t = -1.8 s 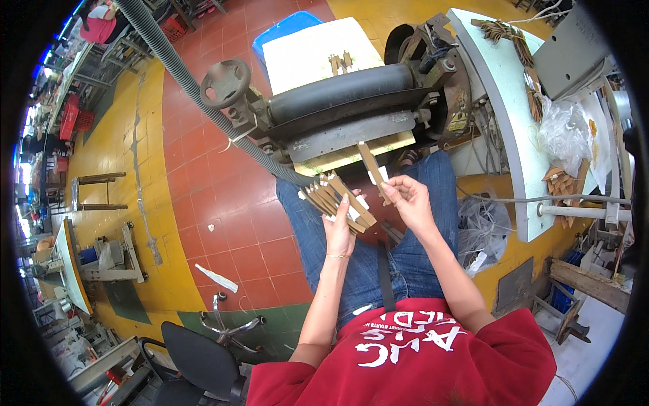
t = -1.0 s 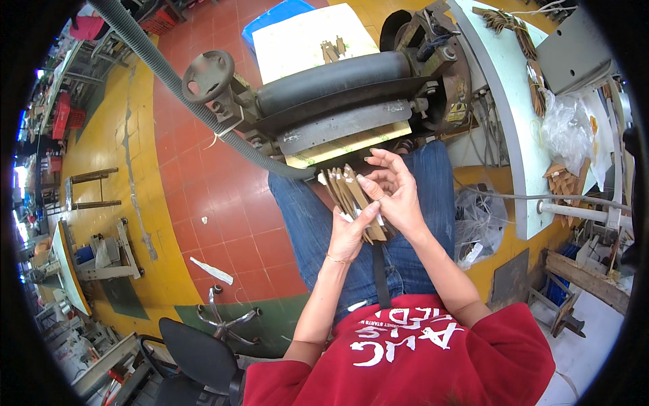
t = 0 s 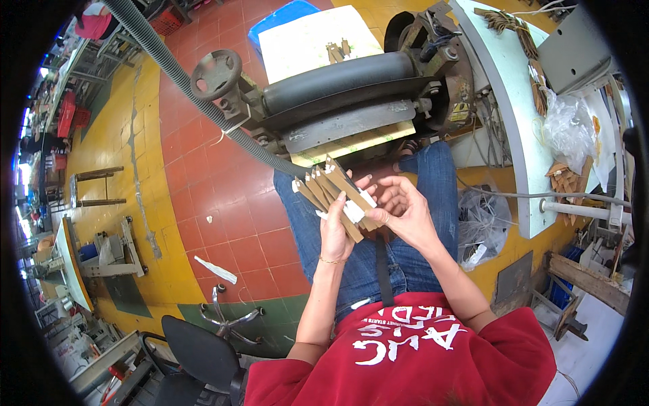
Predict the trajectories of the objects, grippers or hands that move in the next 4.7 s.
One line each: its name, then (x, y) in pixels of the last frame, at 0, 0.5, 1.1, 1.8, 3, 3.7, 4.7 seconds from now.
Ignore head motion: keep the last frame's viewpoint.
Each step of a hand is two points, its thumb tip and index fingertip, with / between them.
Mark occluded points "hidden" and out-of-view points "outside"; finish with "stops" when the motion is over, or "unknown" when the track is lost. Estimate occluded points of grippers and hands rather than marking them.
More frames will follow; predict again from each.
brown strip with white tag: (350, 190) (371, 171) hidden hidden hidden hidden hidden
brown strip with white tag: hidden hidden (351, 191) (368, 186) hidden hidden hidden
brown strip with white tag: hidden hidden hidden hidden (368, 160) (351, 172) (374, 116)
left hand: (344, 191)/(353, 173) (343, 191)/(344, 177) (345, 189)/(342, 178) (355, 189)/(345, 182) (342, 187)/(338, 178) (354, 186)/(345, 182) (332, 185)/(338, 176)
right hand: (371, 207)/(379, 188) (385, 188)/(385, 189) (371, 172)/(380, 160) (375, 194)/(376, 190) (384, 180)/(380, 179) (370, 186)/(366, 175) (368, 130)/(386, 117)

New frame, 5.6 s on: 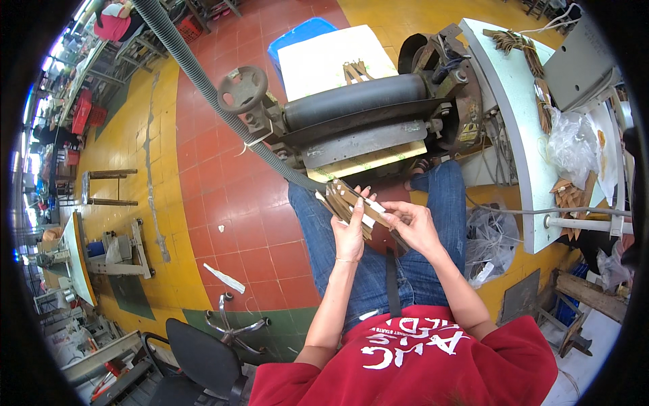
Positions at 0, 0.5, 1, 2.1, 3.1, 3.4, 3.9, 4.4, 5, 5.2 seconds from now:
brown strip with white tag: (369, 207) (373, 205) (386, 187) hidden hidden hidden hidden hidden hidden hidden
brown strip with white tag: hidden hidden hidden (362, 192) (354, 199) (363, 199) (395, 166) (389, 137) hidden hidden
brown strip with white tag: hidden hidden hidden hidden hidden hidden hidden hidden (364, 198) (382, 177)
left hand: (361, 201)/(357, 188) (365, 199)/(359, 194) (356, 194)/(352, 191) (363, 197)/(360, 191) (347, 195)/(354, 183) (363, 200)/(369, 190) (355, 200)/(359, 191) (350, 198)/(358, 190) stops
right hand: (384, 217)/(385, 208) (387, 211)/(388, 208) (393, 202)/(390, 196) (386, 204)/(385, 201) (372, 217)/(377, 204) (384, 214)/(385, 207) (407, 179)/(403, 179) (386, 149)/(395, 141) (386, 208)/(387, 209) (400, 190)/(399, 193)

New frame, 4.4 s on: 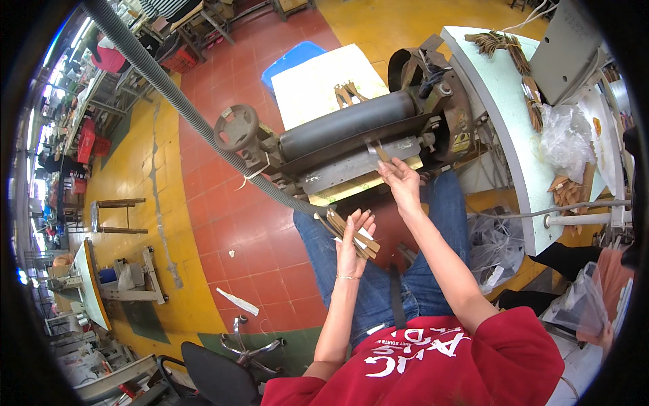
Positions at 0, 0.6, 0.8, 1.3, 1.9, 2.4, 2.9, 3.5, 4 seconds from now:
brown strip with white tag: hidden (363, 218) (379, 196) hidden hidden hidden hidden hidden hidden
brown strip with white tag: hidden hidden hidden (355, 229) (373, 208) (382, 155) hidden hidden hidden
left hand: (350, 220)/(358, 211) (353, 215)/(366, 202) (350, 217)/(363, 205) (338, 219)/(356, 203) (343, 216)/(364, 202) (339, 218)/(359, 203) (354, 214)/(368, 200) (369, 220)/(368, 211) (369, 220)/(369, 217)
right hand: (382, 168)/(390, 158) (385, 226)/(386, 226) (398, 208)/(397, 210) (382, 165)/(393, 155) (392, 220)/(392, 221) (387, 161)/(390, 160) (385, 226)/(381, 227) (385, 231)/(383, 225) (390, 226)/(390, 222)

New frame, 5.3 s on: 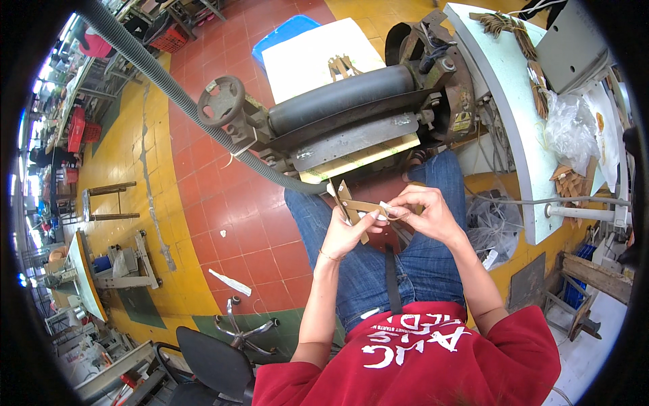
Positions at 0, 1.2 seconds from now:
bunch of brown strips with white tags: (349, 208) (329, 207)
left hand: (376, 212)/(379, 208) (330, 193)/(344, 177)
right hand: (395, 212)/(390, 202) (372, 171)/(390, 152)

